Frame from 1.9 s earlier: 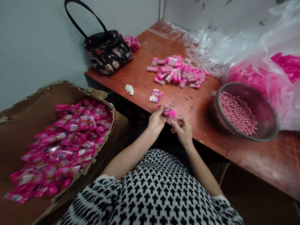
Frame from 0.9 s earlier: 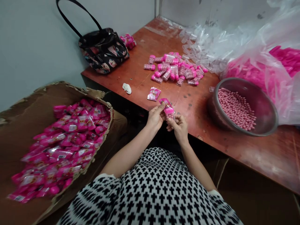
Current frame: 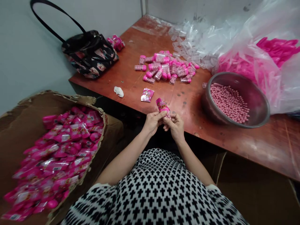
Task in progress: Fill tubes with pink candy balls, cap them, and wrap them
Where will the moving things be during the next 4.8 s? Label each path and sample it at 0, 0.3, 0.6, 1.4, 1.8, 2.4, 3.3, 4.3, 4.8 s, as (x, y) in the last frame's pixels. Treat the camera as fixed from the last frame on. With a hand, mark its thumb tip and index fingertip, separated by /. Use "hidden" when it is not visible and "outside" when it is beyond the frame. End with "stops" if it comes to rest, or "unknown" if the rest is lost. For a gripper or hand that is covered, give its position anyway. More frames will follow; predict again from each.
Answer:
pink printed wrapper: (162, 106) (159, 107) (162, 109) (97, 111) hidden hidden hidden hidden hidden
bunch of pink-capped candy tubes: (166, 114) (164, 114) (164, 114) (96, 114) hidden hidden hidden hidden hidden
pink printed wrapper: (147, 95) (147, 95) (147, 95) (147, 95) (147, 94) (156, 104) (151, 102) (151, 110) (148, 111)
handful of pink-capped candy tubes: hidden hidden hidden hidden hidden (188, 70) (183, 72) (175, 97) (177, 95)
left hand: (166, 112)/(167, 115) (164, 110)/(164, 115) (167, 115)/(166, 120) (105, 109)/(115, 103) (149, 97)/(150, 94) (156, 105)/(157, 104) (155, 104)/(153, 107) (153, 109)/(152, 112) (148, 111)/(148, 112)
right hand: (165, 118)/(168, 118) (163, 120)/(166, 119) (164, 120)/(167, 119) (156, 114)/(158, 116) (160, 112)/(162, 115) (159, 102)/(162, 97) (182, 60)/(185, 64) (173, 99)/(180, 99) (178, 104)/(180, 98)

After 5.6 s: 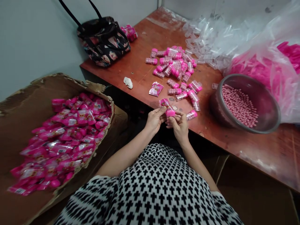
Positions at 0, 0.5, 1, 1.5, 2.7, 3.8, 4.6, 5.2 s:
pink printed wrapper: (165, 105) (169, 106) (167, 105) (104, 100) hidden hidden hidden hidden
bunch of pink-capped candy tubes: (171, 117) (172, 116) (170, 115) (102, 102) hidden hidden hidden hidden
pink printed wrapper: (156, 89) (156, 89) (156, 89) (156, 89) (156, 89) (163, 103) (165, 109) (165, 107)
bunch of pink-capped candy tubes: (191, 115) (191, 115) (191, 115) (191, 115) (191, 115) (191, 115) (200, 109) (173, 119)
left hand: (168, 107)/(167, 111) (173, 112)/(170, 116) (171, 112)/(171, 114) (112, 103)/(119, 101) (134, 82)/(131, 77) (163, 102)/(162, 101) (166, 107)/(165, 110) (166, 104)/(166, 108)
right hand: (171, 117)/(175, 113) (173, 117)/(178, 112) (174, 119)/(176, 116) (166, 114)/(167, 116) (170, 110)/(170, 114) (164, 99)/(168, 95) (192, 113)/(201, 109) (171, 121)/(174, 117)

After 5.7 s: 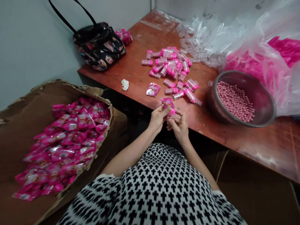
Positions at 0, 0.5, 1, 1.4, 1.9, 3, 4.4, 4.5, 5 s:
pink printed wrapper: (168, 105) (170, 103) (170, 105) (168, 106) (154, 111) hidden hidden hidden hidden
bunch of pink-capped candy tubes: (171, 116) (172, 115) (172, 116) (170, 114) (159, 114) hidden hidden hidden hidden
pink printed wrapper: (153, 89) (153, 89) (153, 89) (153, 89) (153, 89) (165, 97) (163, 103) (163, 103) (168, 101)
left hand: (171, 108)/(169, 109) (175, 111)/(172, 115) (174, 116)/(174, 119) (174, 114)/(172, 117) (164, 121)/(166, 122) (160, 100)/(161, 95) (164, 102)/(164, 105) (166, 101)/(165, 107) (172, 106)/(169, 111)
right hand: (170, 119)/(175, 113) (173, 117)/(177, 109) (173, 119)/(176, 107) (173, 120)/(176, 114) (162, 120)/(165, 112) (166, 98)/(170, 93) (169, 115)/(170, 115) stops

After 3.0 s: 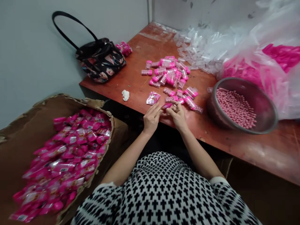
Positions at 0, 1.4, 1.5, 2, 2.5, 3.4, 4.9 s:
pink printed wrapper: (166, 107) (165, 113) (165, 113) (169, 111) (166, 112) hidden hidden
left hand: (162, 111)/(162, 105) (166, 112)/(166, 115) (167, 112)/(167, 117) (174, 117)/(171, 121) (171, 119)/(171, 121) (154, 101)/(155, 98) (144, 108)/(145, 110)
right hand: (168, 108)/(171, 103) (172, 125)/(173, 125) (172, 125)/(172, 125) (173, 124)/(172, 125) (174, 125)/(176, 121) (169, 117)/(169, 120) (151, 100)/(153, 98)

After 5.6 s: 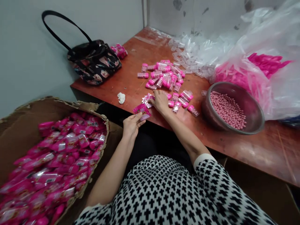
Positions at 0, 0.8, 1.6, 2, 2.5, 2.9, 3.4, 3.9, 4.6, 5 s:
pink printed wrapper: (142, 111) (152, 113) (145, 117) (152, 113) (158, 112) (161, 111) (158, 115) hidden hidden hidden
bunch of pink-capped candy tubes: (177, 107) (166, 106) (158, 119) (161, 122) (162, 121) (164, 120) (161, 121) hidden hidden hidden
pink printed wrapper: hidden hidden hidden hidden hidden hidden hidden (149, 103) (157, 113) (154, 115)
left hand: (142, 112)/(141, 115) (154, 112)/(151, 115) (144, 109)/(144, 115) (154, 111)/(153, 115) (159, 112)/(160, 113) (164, 116)/(162, 120) (162, 119)/(161, 123) (144, 110)/(138, 103) (158, 117)/(153, 109) (154, 117)/(152, 119)
right hand: (151, 99)/(154, 94) (162, 111)/(166, 111) (157, 122)/(158, 124) (160, 125)/(160, 126) (160, 124)/(161, 126) (162, 124)/(162, 125) (165, 123)/(166, 122) (161, 119)/(162, 122) (160, 113)/(163, 108) (161, 105)/(161, 101)

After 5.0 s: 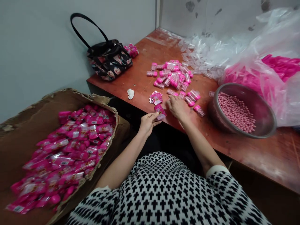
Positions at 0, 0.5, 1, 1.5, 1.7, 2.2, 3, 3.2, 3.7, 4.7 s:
pink printed wrapper: (160, 112) (161, 113) (165, 119) (155, 115) (158, 113) (162, 112) (168, 110) (169, 110) (163, 113) hidden
bunch of pink-capped candy tubes: (173, 103) (176, 109) (175, 111) (174, 112) (167, 124) (169, 122) (170, 120) (171, 119) (166, 119) hidden
pink printed wrapper: hidden hidden hidden hidden hidden hidden hidden hidden (157, 98) (165, 103)
left hand: (159, 113)/(158, 115) (161, 113)/(160, 115) (166, 120)/(164, 122) (156, 113)/(154, 117) (158, 111)/(158, 114) (163, 111)/(162, 114) (172, 116)/(170, 119) (173, 116)/(173, 119) (168, 119)/(167, 122) (166, 109)/(165, 103)
right hand: (167, 102)/(167, 99) (183, 112)/(182, 110) (174, 108)/(178, 111) (173, 116)/(175, 115) (167, 128)/(169, 125) (169, 126)/(171, 123) (170, 123)/(171, 122) (170, 122)/(173, 120) (168, 120)/(170, 119) (169, 103)/(172, 100)

